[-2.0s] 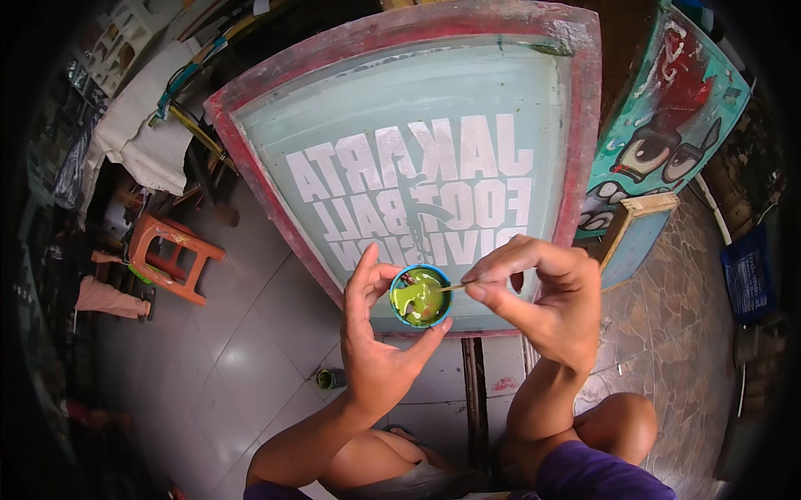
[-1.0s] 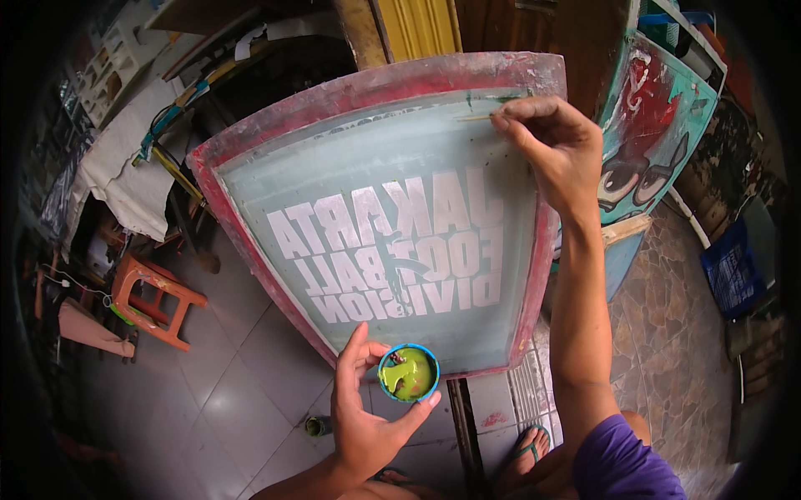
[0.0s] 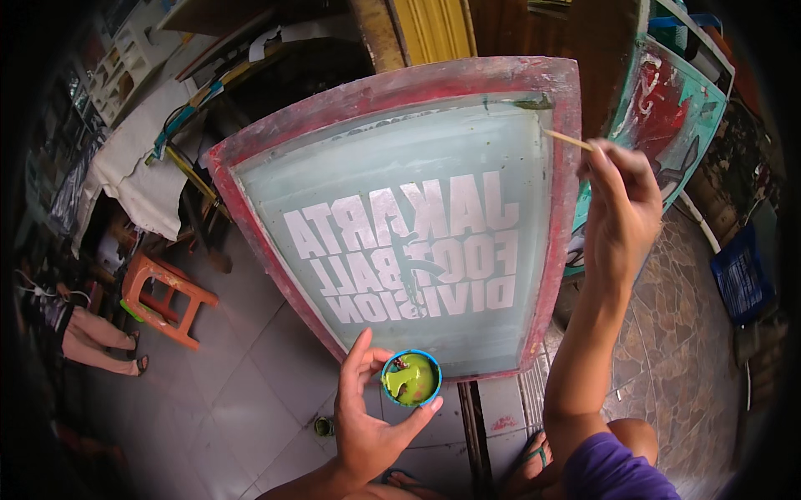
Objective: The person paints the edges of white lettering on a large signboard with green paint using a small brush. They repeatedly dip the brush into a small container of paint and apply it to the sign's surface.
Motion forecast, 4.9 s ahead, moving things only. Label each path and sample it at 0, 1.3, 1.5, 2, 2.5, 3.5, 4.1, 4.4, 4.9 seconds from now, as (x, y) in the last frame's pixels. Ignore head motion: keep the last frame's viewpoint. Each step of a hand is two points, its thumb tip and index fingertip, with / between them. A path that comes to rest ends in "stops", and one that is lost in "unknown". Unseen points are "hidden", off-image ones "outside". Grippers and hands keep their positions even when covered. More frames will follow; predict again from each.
small blue lid of green paint: (411, 379) (383, 363) (384, 365) (402, 375) (425, 384) (417, 385) (395, 383) (397, 371) (395, 374)
thin wooden paint stick: (569, 140) (390, 348) (383, 356) (396, 221) (328, 140) (329, 151) (367, 283) (393, 360) (403, 365)
left hand: (435, 405)/(368, 332) (410, 385)/(331, 322) (409, 388)/(332, 325) (430, 397)/(357, 331) (450, 409)/(391, 331) (441, 407)/(377, 335) (424, 406)/(347, 333) (426, 394)/(346, 323) (425, 398)/(344, 325)
right hand: (592, 156)/(598, 154) (405, 346)/(407, 333) (400, 358)/(399, 347) (415, 222)/(430, 211) (340, 129)/(341, 130) (343, 137)/(343, 136) (403, 262)/(420, 252) (421, 356)/(423, 354) (425, 367)/(417, 360)

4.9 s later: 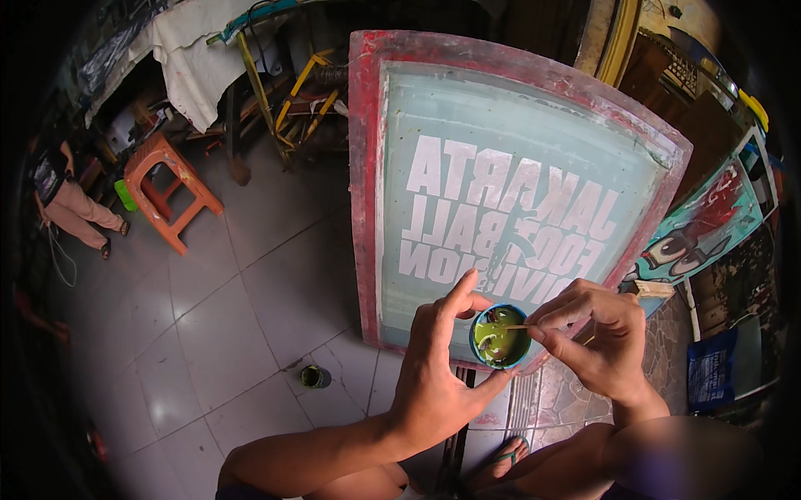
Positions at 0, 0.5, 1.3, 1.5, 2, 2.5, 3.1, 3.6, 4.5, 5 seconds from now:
small blue lid of green paint: (501, 336) (508, 344) (501, 345) (501, 343) (501, 343) (497, 336) (504, 334) (503, 331) (500, 329) (489, 324)
thin wooden paint stick: (517, 327) (496, 98) (470, 99) (471, 100) (472, 100) (497, 194) (515, 330) (491, 244) (436, 107) (438, 112)
right hand: (536, 334)/(539, 325) (521, 94)/(521, 89) (493, 94)/(488, 90) (492, 95)/(486, 91) (494, 93)/(489, 92) (541, 118)/(548, 109) (537, 341)/(538, 338) (546, 164)/(551, 156) (456, 101)/(453, 95) (458, 105)/(453, 101)

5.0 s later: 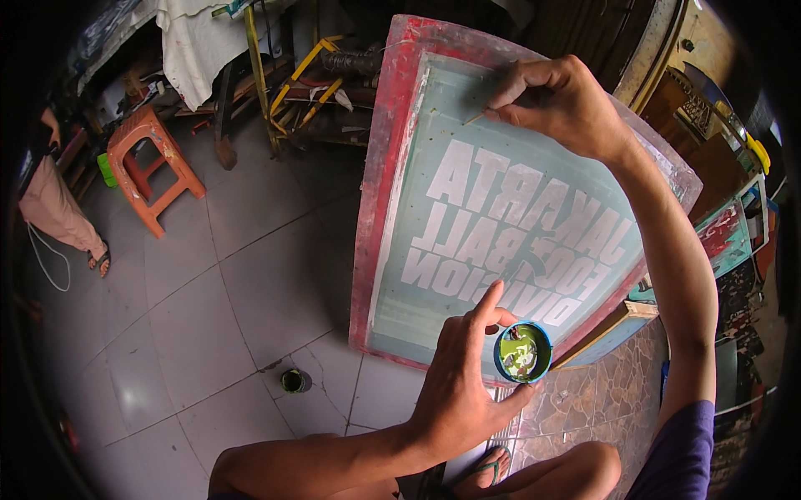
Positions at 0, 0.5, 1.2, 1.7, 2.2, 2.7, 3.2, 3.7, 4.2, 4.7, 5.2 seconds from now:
small blue lid of green paint: (511, 346) (499, 341) (527, 362) (530, 366) (511, 351) (446, 337) (360, 274) (282, 353) (301, 191) (227, 139) (292, 243)
thin wooden paint stick: (477, 117) (513, 216) (541, 360) (540, 368) (566, 330) (613, 282) (582, 317) (562, 337) (406, 307) (403, 289) (421, 289)
right hand: (499, 114)/(494, 109) (577, 316)/(599, 313) (558, 370)/(566, 366) (559, 380)/(565, 375) (592, 335)/(616, 331) (635, 301)/(656, 293) (555, 92)/(562, 83) (554, 359)/(553, 365) (404, 327)/(400, 335) (389, 294)/(392, 298) (413, 302)/(415, 304)

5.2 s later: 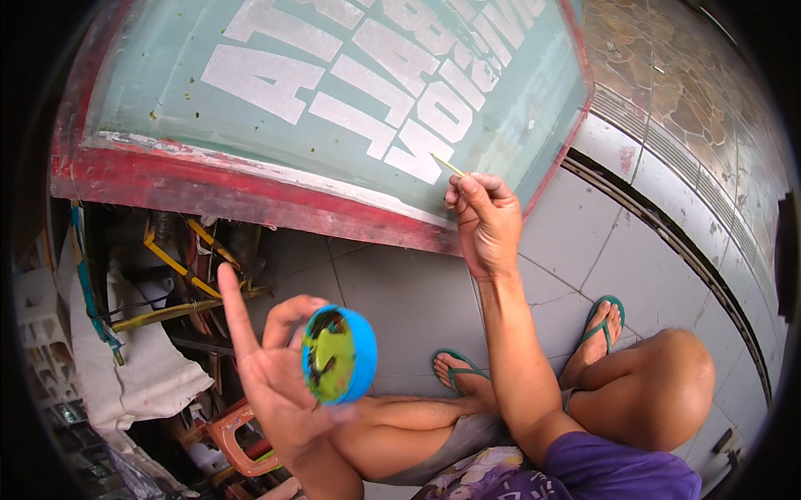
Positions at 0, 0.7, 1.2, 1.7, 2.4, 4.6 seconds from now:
small blue lid of green paint: (338, 355) (368, 308) (373, 307) hidden hidden (377, 302)
thin wooden paint stick: (448, 165) (439, 164) (427, 164) (425, 165) (424, 164) (405, 172)
left hand: (361, 404)/(233, 276) (391, 355)/(261, 238) (397, 354)/(264, 236) unknown
right hand: (465, 181)/(467, 179) (459, 169)/(457, 174) (446, 175)/(448, 177) (443, 176)/(447, 176) (442, 175)/(447, 174) (427, 184)/(433, 181)

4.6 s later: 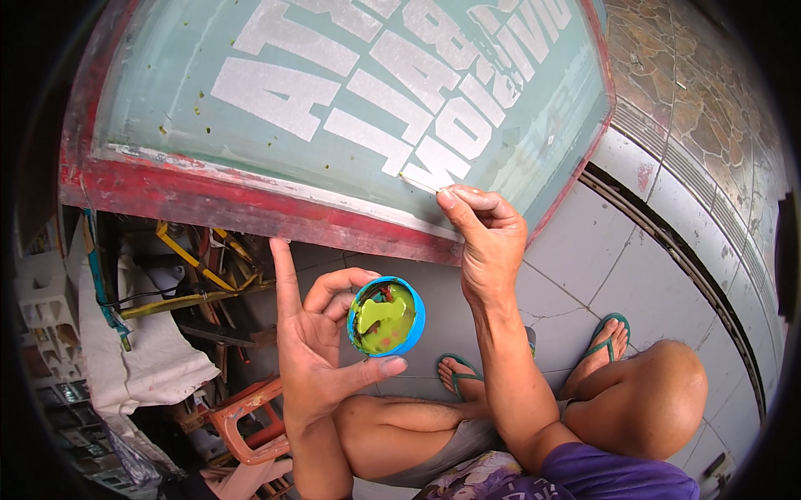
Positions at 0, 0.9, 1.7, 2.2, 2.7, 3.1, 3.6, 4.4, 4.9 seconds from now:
small blue lid of green paint: (386, 316) (367, 313) (370, 332) (278, 319) (352, 308) (365, 310) (371, 313) stops
thin wooden paint stick: (421, 185) (450, 211) (376, 330) (427, 224) (417, 194) (414, 191) stops
left hand: (409, 365)/(281, 238) (396, 356)/(245, 256) (405, 358)/(251, 282) (323, 342)/(190, 290) (380, 347)/(263, 247) (394, 351)/(279, 243) (401, 356)/(280, 242) stops
right hand: (442, 198)/(448, 195) (472, 219)/(489, 223) (412, 338)/(414, 338) (447, 236)/(455, 235) (438, 210)/(442, 209) (435, 208)/(440, 207) stops

